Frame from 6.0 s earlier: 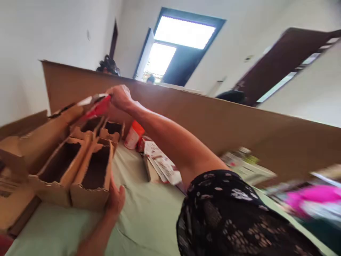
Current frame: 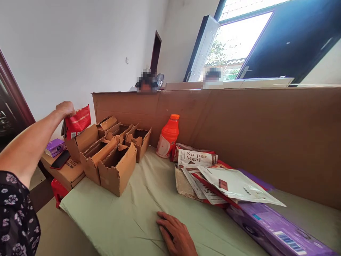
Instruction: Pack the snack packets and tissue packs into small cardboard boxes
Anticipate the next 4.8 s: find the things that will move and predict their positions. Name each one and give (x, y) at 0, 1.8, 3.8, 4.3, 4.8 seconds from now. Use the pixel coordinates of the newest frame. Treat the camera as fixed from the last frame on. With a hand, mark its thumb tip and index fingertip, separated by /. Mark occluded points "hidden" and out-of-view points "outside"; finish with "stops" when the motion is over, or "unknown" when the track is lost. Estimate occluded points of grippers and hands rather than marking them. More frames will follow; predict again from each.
small open cardboard box with white label: (108, 125) (108, 125) (103, 126) (106, 101) (182, 176)
red and white snack packet bunch: (78, 122) (180, 179) stops
left hand: (77, 113)/(73, 111) outside/(170, 245) unknown
right hand: (161, 226)/(156, 224) (168, 224)/(162, 223) (111, 120)/(109, 121) (120, 93)/(117, 93) (215, 157)/(202, 160)

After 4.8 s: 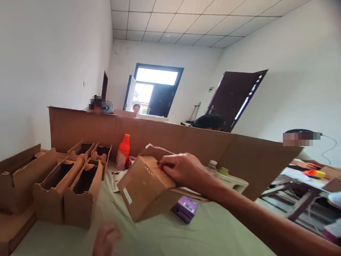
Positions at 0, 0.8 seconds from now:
small open cardboard box with white label: (149, 186) (176, 248)
left hand: outside/(123, 234) outside/(128, 226)
right hand: (164, 167)/(157, 170) (222, 180)/(216, 186)

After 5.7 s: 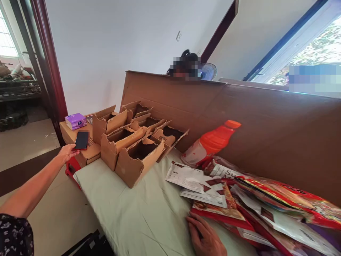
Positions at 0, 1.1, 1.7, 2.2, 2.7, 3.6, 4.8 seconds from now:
right hand: (188, 222)/(184, 219) (115, 205)/(115, 190) (120, 202)/(120, 189) (117, 203)/(120, 189) (123, 204)/(122, 193) (121, 205)/(120, 194) (122, 206)/(119, 195)

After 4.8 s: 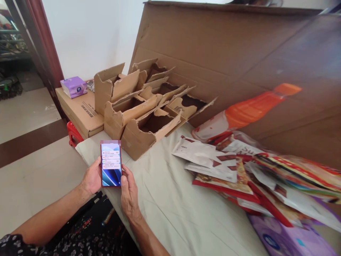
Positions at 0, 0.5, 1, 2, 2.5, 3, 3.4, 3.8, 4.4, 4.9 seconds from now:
smartphone in red case: (111, 164) (96, 159) (78, 129) (83, 107) hidden hidden hidden hidden hidden hidden
small open cardboard box with torn edges: (149, 132) (149, 132) (149, 132) (149, 132) (149, 132) (161, 122) (181, 157) (185, 196) (216, 223) (208, 209)
left hand: (102, 156)/(112, 156) (90, 152)/(98, 151) (74, 119)/(78, 122) (82, 105)/(80, 103) unknown
right hand: (124, 176)/(121, 166) (123, 175)/(120, 166) (123, 175)/(119, 167) (120, 175)/(116, 167) (110, 166)/(109, 157) (114, 181)/(111, 181) (198, 254)/(182, 237) outside outside outside

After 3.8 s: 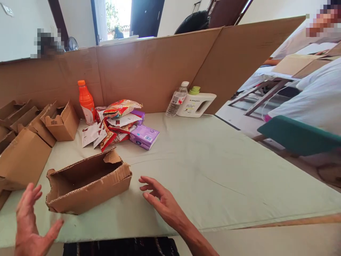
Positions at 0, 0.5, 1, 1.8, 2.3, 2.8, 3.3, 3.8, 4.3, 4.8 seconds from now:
small open cardboard box with torn edges: (90, 183) (119, 174) (120, 168) (123, 165) (124, 162) (112, 150) (119, 156) (123, 155) (117, 154) (117, 154)
right hand: (143, 192)/(138, 179) (147, 191)/(144, 178) (150, 151)/(151, 139) (128, 115)/(123, 104) (151, 135)/(148, 130) (141, 149)/(132, 150) (140, 157)/(135, 159) (127, 137)/(120, 140) unknown

